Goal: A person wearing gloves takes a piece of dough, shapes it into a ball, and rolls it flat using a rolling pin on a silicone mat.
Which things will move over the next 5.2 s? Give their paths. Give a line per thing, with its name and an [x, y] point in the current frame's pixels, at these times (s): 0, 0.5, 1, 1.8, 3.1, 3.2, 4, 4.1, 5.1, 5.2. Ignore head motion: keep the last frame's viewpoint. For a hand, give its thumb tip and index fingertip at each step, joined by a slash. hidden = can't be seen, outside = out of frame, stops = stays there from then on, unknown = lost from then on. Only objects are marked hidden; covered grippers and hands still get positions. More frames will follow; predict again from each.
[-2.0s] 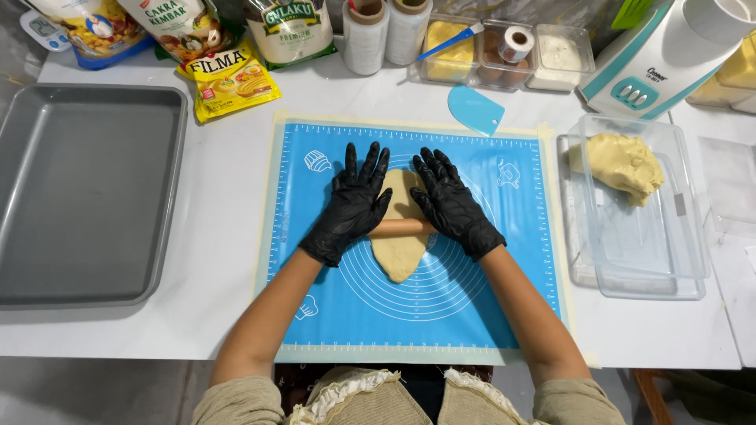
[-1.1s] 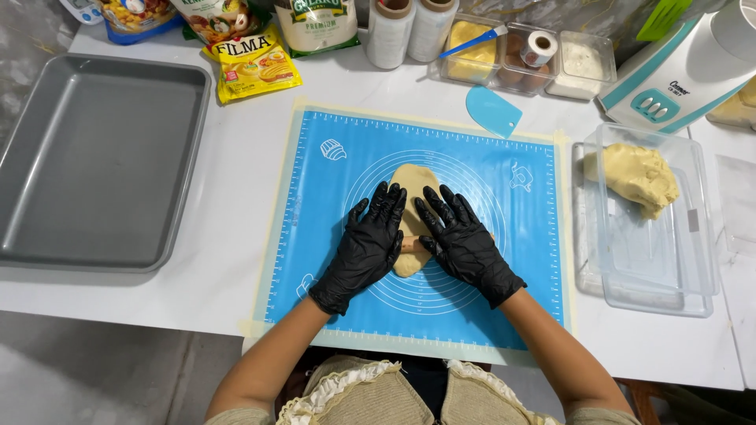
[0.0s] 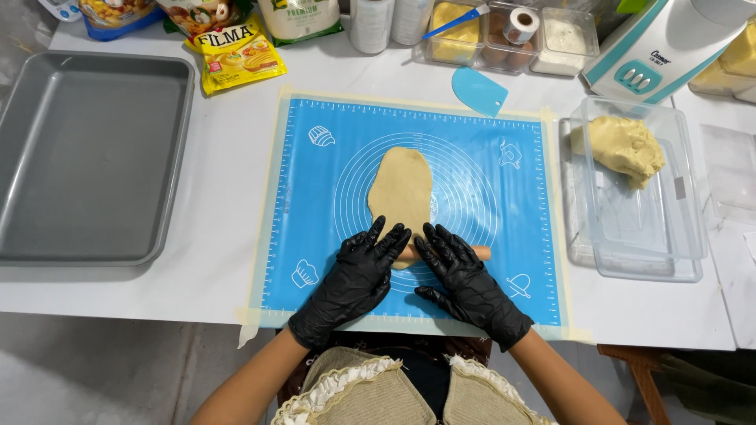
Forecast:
wooden rolling pin: [430, 251] [430, 266] [407, 263] [410, 164] [417, 207] [417, 211] [411, 167] [411, 160] [411, 138] [409, 144]
left hand: [402, 273]/[410, 238] [365, 279]/[395, 263] [364, 262]/[378, 239] [394, 132]/[399, 106] [377, 214]/[386, 181] [373, 222]/[385, 190] [364, 177]/[367, 158] [366, 170]/[370, 151] [377, 139]/[378, 123] [377, 135]/[375, 115]
right hand: [417, 288]/[414, 241] [431, 299]/[423, 269] [445, 275]/[435, 251] [428, 149]/[426, 123] [410, 241]/[417, 196] [411, 252]/[415, 207] [446, 183]/[441, 163] [445, 177]/[440, 158] [444, 155]/[441, 133] [444, 159]/[441, 138]

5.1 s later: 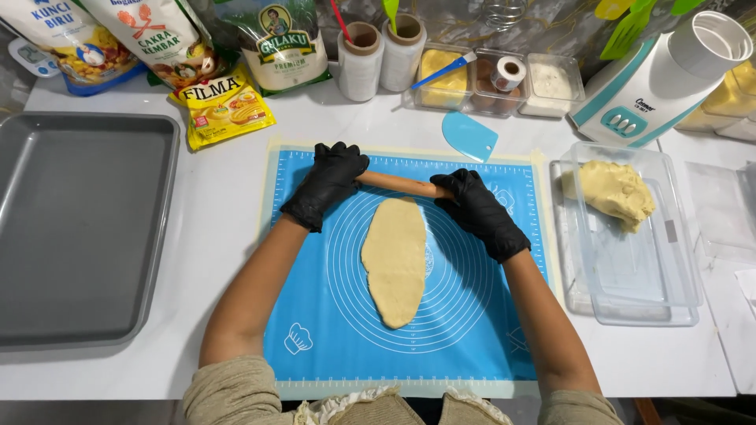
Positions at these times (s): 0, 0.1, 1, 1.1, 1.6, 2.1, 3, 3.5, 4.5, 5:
wooden rolling pin: [402, 184] [400, 191] [403, 226] [404, 232] [395, 256] [400, 261] [410, 299] [399, 294] [403, 319] [397, 335]
left hand: [367, 184]/[368, 167] [367, 180]/[364, 161] [387, 201]/[386, 170] [384, 214]/[384, 182] [383, 229]/[383, 194] [386, 227]/[386, 192] [388, 310]/[388, 271] [376, 260]/[381, 224] [389, 308]/[379, 263] [374, 337]/[380, 298]
right hand: [436, 203]/[432, 181] [436, 208]/[433, 187] [414, 227]/[415, 190] [410, 243]/[414, 200] [415, 256]/[412, 217] [408, 251]/[411, 210] [406, 339]/[406, 289] [444, 297]/[429, 266] [439, 332]/[429, 301] [448, 356]/[428, 337]

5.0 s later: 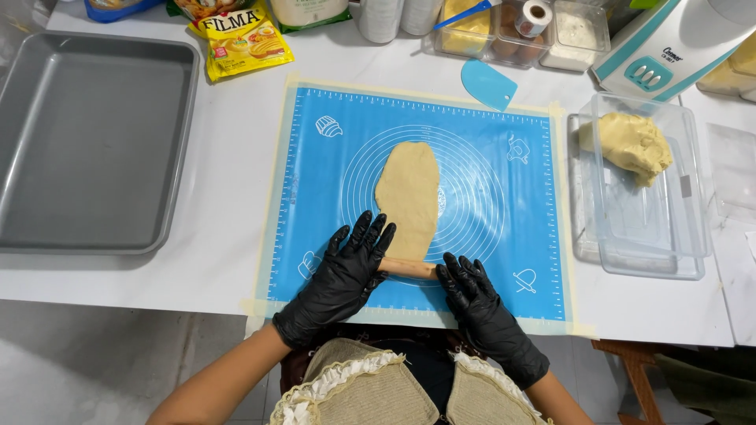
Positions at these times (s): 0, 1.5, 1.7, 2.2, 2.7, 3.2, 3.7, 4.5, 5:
wooden rolling pin: [409, 268] [424, 175] [427, 176] [427, 191] [425, 214] [423, 214] [427, 223] [433, 248] [443, 260]
left hand: [386, 268]/[395, 228] [400, 178]/[402, 150] [418, 153]/[418, 116] [424, 190]/[423, 147] [428, 236]/[431, 193] [420, 194]/[415, 155] [430, 209]/[420, 167] [425, 273]/[425, 227] [398, 278]/[417, 252]
right hand: [456, 293]/[438, 271] [465, 183]/[457, 158] [451, 154]/[446, 123] [443, 176]/[440, 141] [449, 226]/[448, 186] [440, 198]/[444, 157] [446, 212]/[449, 170] [444, 276]/[451, 228] [464, 291]/[447, 265]

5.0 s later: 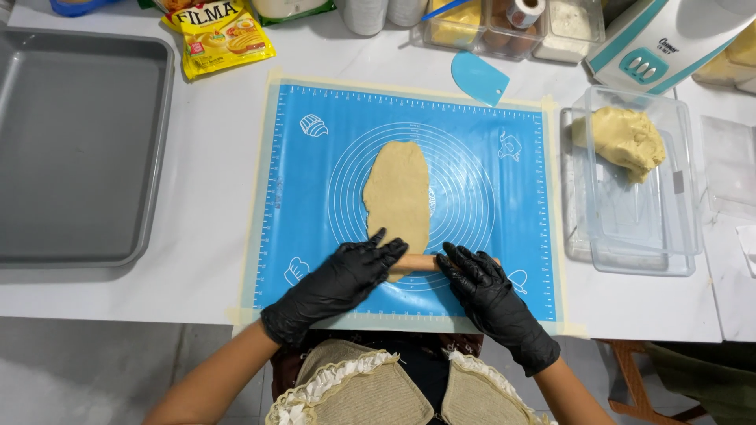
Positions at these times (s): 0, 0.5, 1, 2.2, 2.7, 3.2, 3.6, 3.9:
wooden rolling pin: [432, 262] [424, 283] [406, 181] [403, 137] [400, 130] [407, 158] [406, 146] [410, 145]
left hand: [387, 281]/[406, 255] [353, 298]/[394, 281] [339, 186]/[369, 162] [395, 114]/[398, 84] [385, 100]/[389, 72] [392, 128]/[397, 99] [398, 118]/[394, 87] [398, 122]/[399, 91]
right hand: [454, 292]/[437, 267] [463, 295]/[449, 276] [445, 204]/[441, 177] [419, 121]/[420, 91] [428, 140]/[423, 121] [436, 168]/[430, 150] [432, 150]/[426, 134] [437, 118]/[431, 107]

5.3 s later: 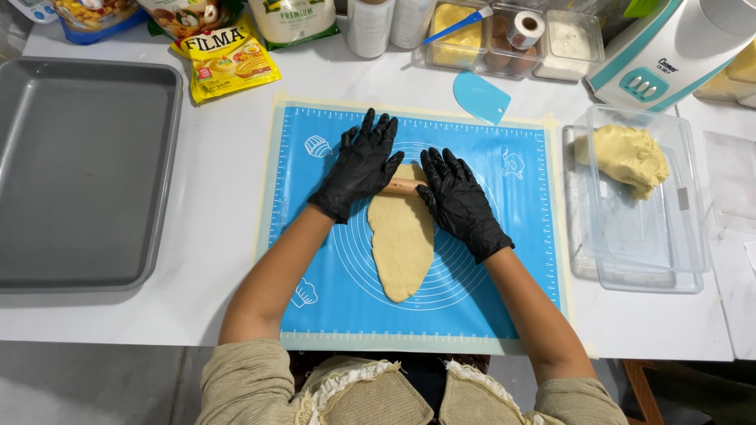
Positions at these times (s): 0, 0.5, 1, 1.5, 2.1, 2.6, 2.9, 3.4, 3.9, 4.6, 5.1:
wooden rolling pin: [413, 188] [424, 199] [423, 215] [410, 221] [407, 228] [412, 238] [413, 245] [403, 253] [405, 264] [411, 275] [411, 281]
left hand: [403, 159]/[397, 123] [397, 171]/[391, 137] [400, 208]/[393, 169] [402, 201]/[392, 159] [393, 202]/[392, 166] [390, 222]/[394, 185] [394, 236]/[402, 200] [389, 217]/[393, 180] [388, 238]/[391, 198] [387, 260]/[391, 217] [388, 263]/[395, 219]
right hand: [418, 190]/[420, 155] [413, 219]/[425, 172] [417, 252]/[419, 208] [436, 230]/[419, 210] [436, 241]/[419, 228] [435, 232]/[432, 199] [432, 251]/[433, 208] [439, 266]/[424, 242] [451, 276]/[429, 258] [444, 282]/[433, 263] [444, 290]/[434, 270]

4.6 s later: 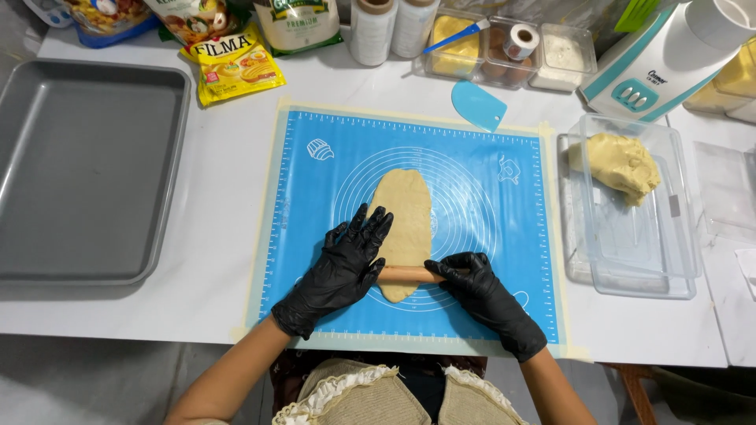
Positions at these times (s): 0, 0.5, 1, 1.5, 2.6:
wooden rolling pin: [408, 275] [408, 281] [407, 285] [404, 299] [406, 308]
left hand: [384, 258]/[388, 216] [385, 262]/[392, 219] [381, 275]/[390, 233] [381, 299]/[391, 260] [346, 234]/[355, 192]
right hand: [440, 284]/[429, 264] [440, 291]/[430, 271] [441, 288]/[431, 265] [434, 310]/[429, 291] [451, 329]/[445, 300]

